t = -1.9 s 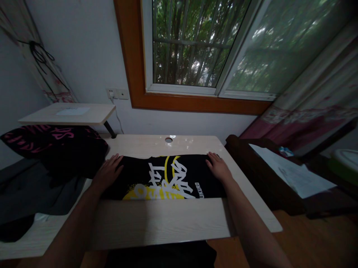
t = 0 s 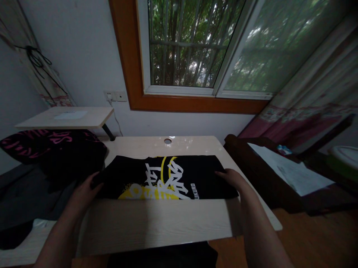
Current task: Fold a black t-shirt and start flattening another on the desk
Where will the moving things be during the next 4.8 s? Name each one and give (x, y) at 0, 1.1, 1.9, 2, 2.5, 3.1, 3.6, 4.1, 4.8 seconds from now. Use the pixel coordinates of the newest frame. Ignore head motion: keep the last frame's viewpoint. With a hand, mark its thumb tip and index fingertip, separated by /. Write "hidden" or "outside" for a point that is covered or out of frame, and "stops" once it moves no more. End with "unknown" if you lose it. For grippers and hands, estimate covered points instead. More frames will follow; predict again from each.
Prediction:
left hand: (102, 181)/(99, 172) (110, 179)/(112, 175) stops
right hand: (216, 172)/(221, 176) (204, 164)/(199, 157) (185, 173)/(181, 169) (182, 167)/(178, 163) (175, 155)/(175, 155) (180, 162)/(179, 159) (179, 196)/(183, 194) (180, 185)/(184, 186) (199, 173)/(199, 164)

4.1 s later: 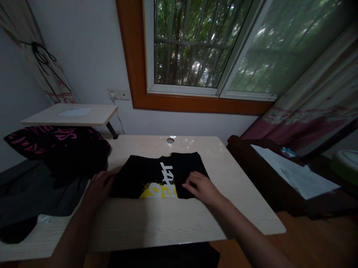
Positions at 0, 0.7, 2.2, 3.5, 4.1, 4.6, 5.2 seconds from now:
black t-shirt with white and yellow print: (162, 176) (163, 177) (159, 184) (160, 179) (155, 178) (139, 172) (154, 172)
left hand: (113, 178)/(116, 174) (114, 176)/(116, 174) (126, 173)/(129, 170) (140, 176)/(140, 160) (135, 174)/(133, 159) (118, 166)/(114, 159) (119, 166)/(116, 159)
right hand: (184, 185)/(187, 186) (203, 173)/(202, 165) (179, 167)/(176, 163) (144, 205)/(145, 191) (143, 196)/(137, 189) (167, 164)/(166, 156) (200, 165)/(198, 162)

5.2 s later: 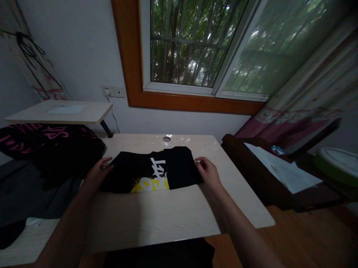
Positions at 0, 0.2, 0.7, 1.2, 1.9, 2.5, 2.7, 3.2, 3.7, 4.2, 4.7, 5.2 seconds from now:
black t-shirt with white and yellow print: (151, 170) (152, 170) (151, 170) (152, 170) (152, 170) (162, 170) stops
left hand: (114, 165)/(112, 158) (114, 165)/(111, 159) (112, 166)/(111, 160) (112, 167)/(113, 161) (109, 165)/(106, 159) (106, 164)/(103, 159) (106, 164)/(103, 159) (105, 164)/(104, 159) (152, 168)/(154, 155) (139, 161)/(137, 152) (123, 160)/(119, 150) (134, 163)/(138, 153)
right hand: (196, 163)/(195, 161) (172, 172)/(169, 165) (171, 168)/(172, 166) (169, 166)/(169, 155) (196, 154)/(195, 146) (218, 157)/(218, 156) (200, 165)/(197, 168) (212, 157)/(213, 151) (172, 166)/(172, 157) (184, 158)/(187, 150) (209, 157)/(211, 151) (199, 159)/(199, 151)

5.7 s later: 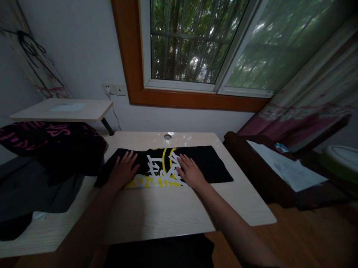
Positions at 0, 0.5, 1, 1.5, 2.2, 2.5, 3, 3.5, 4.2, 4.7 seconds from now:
black t-shirt with white and yellow print: (164, 167) (164, 168) (165, 167) (176, 168) (150, 168) (153, 170) (159, 170) (166, 168) (169, 167) (169, 167)
left hand: (138, 165)/(137, 155) (124, 167)/(123, 157) (123, 166)/(123, 158) (113, 166)/(117, 162) (111, 166)/(115, 164) (112, 166)/(116, 164) (112, 167)/(116, 165) (120, 163)/(123, 161) (148, 156)/(148, 153) (151, 155)/(148, 156)
right hand: (178, 168)/(177, 159) (217, 164)/(220, 159) (218, 167)/(222, 170) (234, 158)/(238, 159) (138, 174)/(135, 167) (178, 162)/(179, 153) (188, 160)/(190, 152) (181, 166)/(179, 164) (168, 189)/(166, 186) (170, 186)/(167, 185)

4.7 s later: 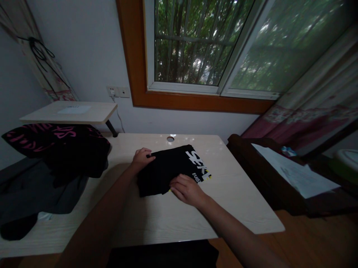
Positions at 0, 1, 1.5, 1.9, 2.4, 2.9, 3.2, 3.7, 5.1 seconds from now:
black t-shirt with white and yellow print: (172, 170) (167, 170) (167, 170) (167, 171) (169, 171) (180, 180) (180, 186) (179, 185) (177, 185)
left hand: (154, 157)/(151, 158) (143, 156)/(145, 151) (160, 165)/(161, 155) (154, 165)/(155, 155) (149, 162)/(149, 159) (159, 194)/(158, 192) (160, 186)/(157, 190) (153, 154)/(156, 151) (152, 151)/(153, 152)
right hand: (173, 189)/(170, 189) (167, 167)/(163, 164) (180, 157)/(180, 149) (190, 159)/(189, 153) (198, 169)/(197, 162) (197, 152)/(199, 149) (192, 153)/(193, 148) (188, 153)/(185, 149) (183, 151)/(180, 148)

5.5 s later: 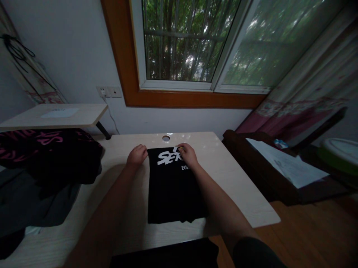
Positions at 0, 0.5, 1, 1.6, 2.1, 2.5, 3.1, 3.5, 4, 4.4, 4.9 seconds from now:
black t-shirt with white and yellow print: (174, 185) (174, 185) (174, 185) (174, 185) (174, 185) (174, 185) (158, 175) stops
left hand: (145, 151)/(147, 154) (148, 151)/(153, 147) (163, 158)/(162, 149) (152, 157)/(149, 150) (152, 154)/(147, 146) (153, 154)/(150, 144) (138, 148)/(136, 138) (148, 167)/(152, 159) (132, 185)/(145, 178) (127, 200)/(144, 190) (135, 208)/(147, 193)
right hand: (180, 149)/(178, 147) (182, 147)/(180, 146) (185, 146)/(182, 143) (185, 158)/(184, 150) (189, 160)/(187, 156) (188, 162)/(187, 156) (176, 157)/(173, 151) (173, 169)/(169, 161) (185, 178)/(176, 173) (184, 192)/(176, 182) (182, 198)/(175, 192)

